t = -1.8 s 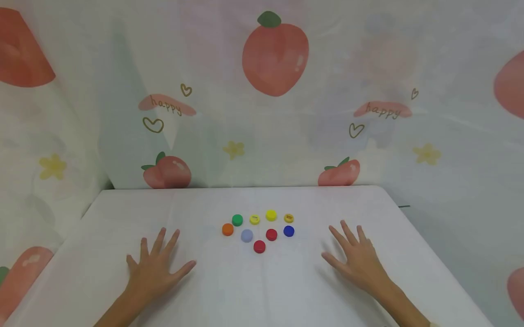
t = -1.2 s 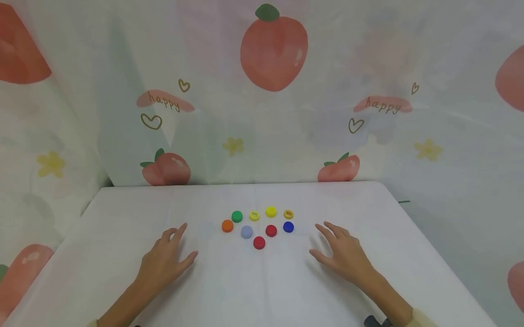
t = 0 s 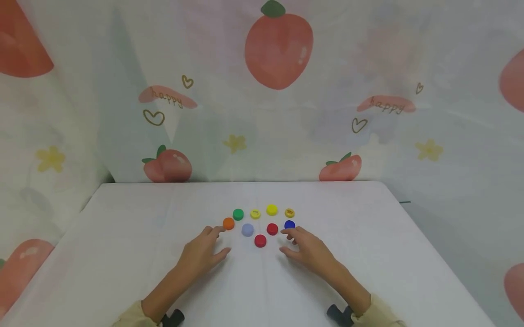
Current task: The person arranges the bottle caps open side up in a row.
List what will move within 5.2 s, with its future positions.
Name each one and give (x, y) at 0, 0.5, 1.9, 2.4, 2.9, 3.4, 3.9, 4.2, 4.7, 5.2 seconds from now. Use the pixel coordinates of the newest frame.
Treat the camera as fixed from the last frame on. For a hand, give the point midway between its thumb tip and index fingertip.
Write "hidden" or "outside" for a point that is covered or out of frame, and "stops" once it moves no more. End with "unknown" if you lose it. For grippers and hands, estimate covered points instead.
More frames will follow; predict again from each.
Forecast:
red bottle cap: (260, 241) (260, 241) (260, 241) (260, 242) (260, 242) (253, 244) (245, 243) (242, 242) (240, 243) (234, 246)
left hand: (237, 241) (253, 241) (263, 244) (264, 245) (267, 243) (260, 241) (253, 244) (252, 242) (248, 244) (246, 247)
right hand: (290, 241) (280, 241) (273, 242) (270, 243) (269, 245) (263, 244) (255, 246) (253, 244) (251, 245) (248, 245)

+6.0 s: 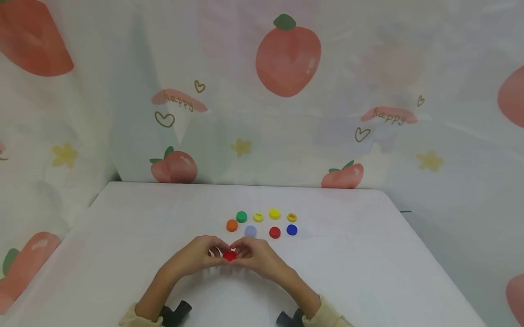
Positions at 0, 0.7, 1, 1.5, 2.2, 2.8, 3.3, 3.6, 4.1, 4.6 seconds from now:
red bottle cap: (230, 256) (215, 269) stops
left hand: (239, 255) (225, 270) (224, 270) (232, 259) (246, 235) (254, 231) (257, 230) stops
right hand: (240, 254) (241, 254) (243, 253) (254, 242) (263, 233) stops

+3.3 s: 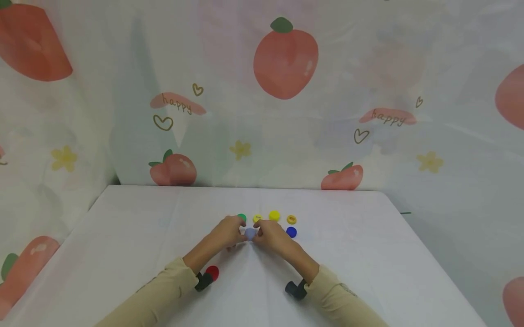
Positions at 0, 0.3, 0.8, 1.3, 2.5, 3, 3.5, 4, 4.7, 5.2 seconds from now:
pale blue bottle cap: (251, 234) (251, 233) (250, 233) (250, 234) (249, 233) (246, 235) (246, 234) (247, 238) (243, 242) (238, 251)
left hand: (256, 232) (258, 233) (258, 234) (259, 233) (257, 232) (256, 234) (255, 236) (254, 239) (250, 242) (245, 251)
right hand: (262, 234) (261, 234) (261, 234) (260, 235) (260, 232) (260, 233) (259, 234) (257, 238) (252, 245) (249, 252)

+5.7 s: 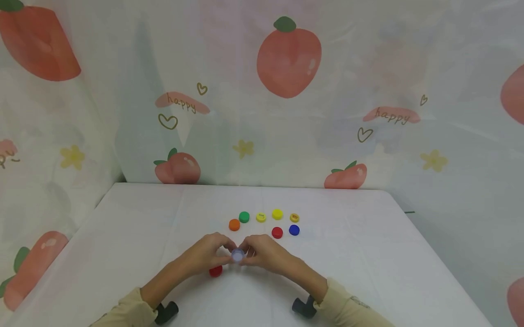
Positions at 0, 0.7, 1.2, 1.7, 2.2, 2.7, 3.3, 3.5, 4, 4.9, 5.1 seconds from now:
pale blue bottle cap: (237, 256) (234, 267) stops
left hand: (245, 255) (242, 265) (242, 268) (241, 268) (243, 269) (242, 245) (239, 229) (239, 226) (242, 224) stops
right hand: (248, 257) (245, 268) (245, 269) (244, 269) (246, 269) (253, 262) (253, 230) (253, 228) (250, 226) stops

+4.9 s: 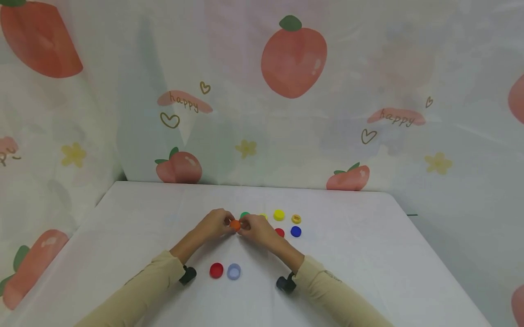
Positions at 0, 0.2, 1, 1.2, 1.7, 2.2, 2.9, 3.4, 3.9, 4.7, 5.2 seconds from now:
orange bottle cap: (236, 225) (237, 224) (239, 228) (240, 228) (244, 234) (247, 243) (248, 248) (251, 250) (251, 258) (250, 267) (250, 270)
left hand: (244, 226) (245, 225) (248, 230) (250, 230) (253, 235) (255, 242) (255, 246) (258, 250) (259, 255) (257, 261) (257, 265)
right hand: (248, 227) (248, 226) (249, 231) (250, 232) (254, 236) (259, 243) (259, 250) (260, 249) (264, 259) (261, 267) (261, 270)

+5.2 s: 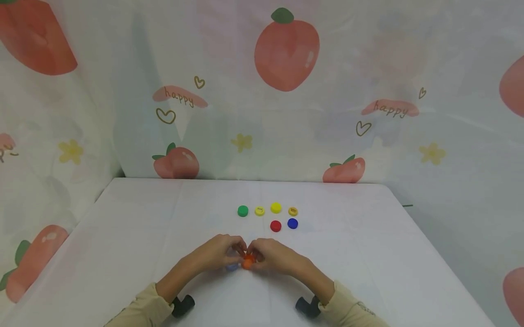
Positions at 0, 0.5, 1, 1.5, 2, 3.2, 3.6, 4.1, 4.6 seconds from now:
green bottle cap: (243, 211) (243, 211) (243, 211) (243, 211) (243, 211) (242, 209) (243, 210) (245, 214) (248, 221)
left hand: (254, 256) (246, 248) (238, 233) (239, 219) (245, 214) (248, 212) (248, 212) (251, 217) (255, 220)
right hand: (258, 261) (259, 257) (262, 236) (260, 216) (258, 211) (254, 212) (253, 213) (255, 217) (257, 223)

